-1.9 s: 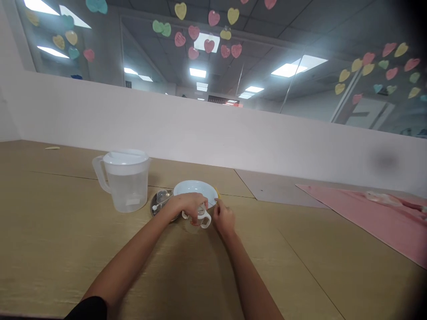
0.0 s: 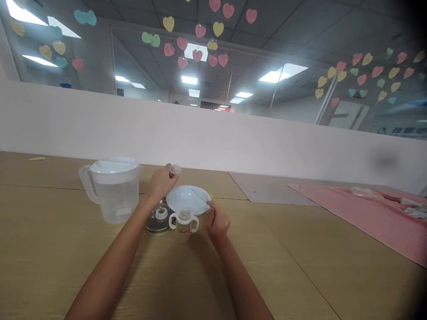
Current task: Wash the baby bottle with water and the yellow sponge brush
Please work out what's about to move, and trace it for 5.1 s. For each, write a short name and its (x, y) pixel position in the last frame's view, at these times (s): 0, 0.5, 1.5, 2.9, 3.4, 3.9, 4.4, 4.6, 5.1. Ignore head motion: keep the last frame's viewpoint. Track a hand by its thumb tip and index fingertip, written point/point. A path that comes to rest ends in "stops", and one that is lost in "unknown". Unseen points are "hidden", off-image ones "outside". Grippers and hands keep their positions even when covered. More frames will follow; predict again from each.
bottle straw with disc and weighted ball: (175, 171) (184, 192) (185, 192) (199, 199) (190, 194) (192, 198) hidden hidden hidden
thin wire straw brush: (201, 197) (193, 202) (193, 202) hidden (193, 206) (196, 206) (197, 207) (201, 206) (203, 205)
left hand: (174, 174)/(173, 174) (182, 190)/(184, 192) (186, 191)/(187, 195) (199, 199)/(197, 205) (186, 195)/(184, 200) (187, 199)/(187, 205) (188, 199)/(189, 205) (190, 199)/(189, 206) (193, 202)/(191, 207)
right hand: (213, 209)/(208, 202) (205, 226)/(198, 222) (204, 224)/(197, 219) (202, 216)/(196, 210) (206, 215)/(200, 212) (204, 216)/(206, 226) (207, 213)/(205, 224) (211, 210)/(209, 221) (208, 209)/(208, 219)

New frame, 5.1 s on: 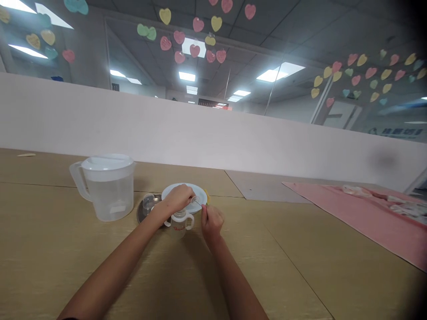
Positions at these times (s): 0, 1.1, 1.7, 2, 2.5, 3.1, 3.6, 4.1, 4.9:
bottle straw with disc and weighted ball: hidden (185, 195) (178, 195) (180, 198) (183, 176) (178, 197) (177, 213) stops
white bottle collar with nipple: hidden hidden hidden hidden (156, 211) (156, 211) (156, 211) (156, 199) (192, 205)
left hand: (188, 199)/(187, 205) (182, 195)/(187, 197) (173, 195)/(176, 197) (177, 197)/(178, 200) (184, 178)/(183, 182) (178, 201)/(177, 205) (157, 205)/(160, 202) (159, 191)/(160, 190) (197, 195)/(186, 204)
right hand: (203, 206)/(203, 216) (198, 206)/(198, 218) (224, 201)/(217, 212) (215, 199)/(210, 209) (207, 201)/(204, 212) (205, 201)/(204, 213) (206, 201)/(204, 212) (210, 201)/(206, 209) (190, 212)/(196, 197)

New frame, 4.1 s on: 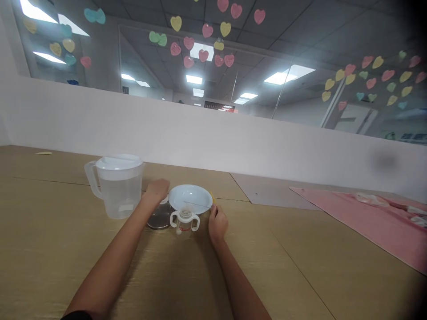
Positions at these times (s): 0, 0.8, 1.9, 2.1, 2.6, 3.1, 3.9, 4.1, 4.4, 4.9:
white bottle collar with nipple: (163, 200) (200, 207) (200, 207) (201, 205) (203, 205) (202, 205) (186, 209) (186, 211) stops
left hand: (166, 192)/(167, 191) (204, 197)/(193, 206) (196, 196)/(196, 201) (196, 194)/(196, 199) (201, 208)/(203, 201) (203, 207)/(198, 201) (184, 221)/(181, 199) (184, 221)/(180, 200) (186, 221)/(183, 207) (184, 221)/(183, 207)
right hand: (215, 204)/(211, 212) (196, 214)/(202, 199) (197, 212)/(205, 201) (198, 211)/(207, 199) (199, 210)/(209, 199) (200, 210)/(208, 199) (184, 213)/(190, 205) (187, 213)/(191, 208) (189, 215)/(189, 214) (185, 222)/(185, 212)

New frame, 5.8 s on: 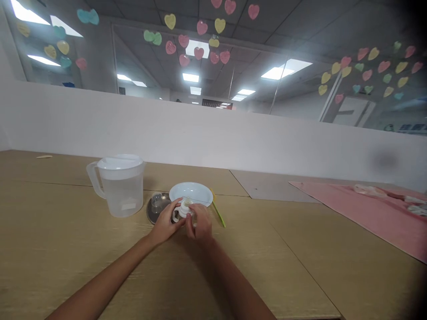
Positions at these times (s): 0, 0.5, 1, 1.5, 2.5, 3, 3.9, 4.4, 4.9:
clear dome bottle cap: (157, 204) (157, 204) (157, 204) (157, 204) (157, 204) (157, 204) (158, 205) (181, 215) (204, 198)
left hand: (187, 217)/(184, 200) (187, 218)/(186, 202) (186, 217)/(185, 204) (187, 218)/(187, 203) (188, 219)/(185, 202) (187, 218)/(184, 204) (163, 205)/(160, 195) (180, 222)/(180, 214) (187, 220)/(182, 199)
right hand: (190, 216)/(189, 206) (193, 213)/(190, 204) (192, 218)/(187, 211) (190, 209)/(195, 194) (186, 210)/(192, 197) (187, 210)/(192, 200) (186, 211)/(192, 200) (181, 221)/(180, 203) (195, 200)/(205, 186)

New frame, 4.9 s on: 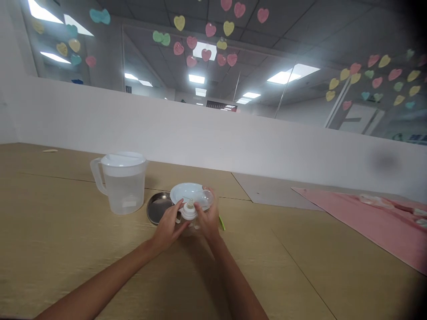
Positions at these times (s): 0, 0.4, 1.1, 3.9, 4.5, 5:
clear dome bottle cap: (205, 199) (191, 206) (192, 207) (195, 206) (195, 204) (205, 204)
left hand: (187, 221)/(183, 199) (187, 221)/(182, 198) (187, 220)/(186, 203) (190, 228)/(188, 210) stops
right hand: (196, 201)/(207, 187) (184, 208)/(190, 201) (184, 208)/(191, 203) (188, 206)/(191, 207) (186, 208)/(197, 194) (198, 202)/(210, 194)

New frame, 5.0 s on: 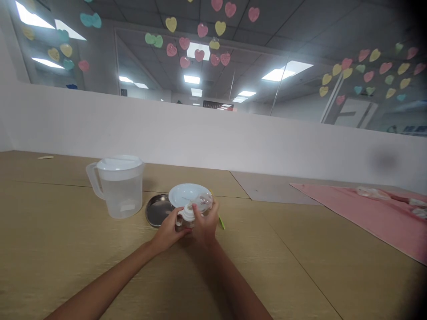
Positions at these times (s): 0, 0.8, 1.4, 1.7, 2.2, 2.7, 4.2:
clear dome bottle cap: (203, 204) (207, 208) (203, 207) (199, 206) (193, 206) (194, 208) (192, 204)
right hand: (196, 202)/(208, 194) (205, 206)/(213, 189) (204, 205)/(202, 195) (203, 205)/(197, 198) (200, 201)/(194, 201) (186, 209)/(189, 204) (201, 203)/(199, 195)

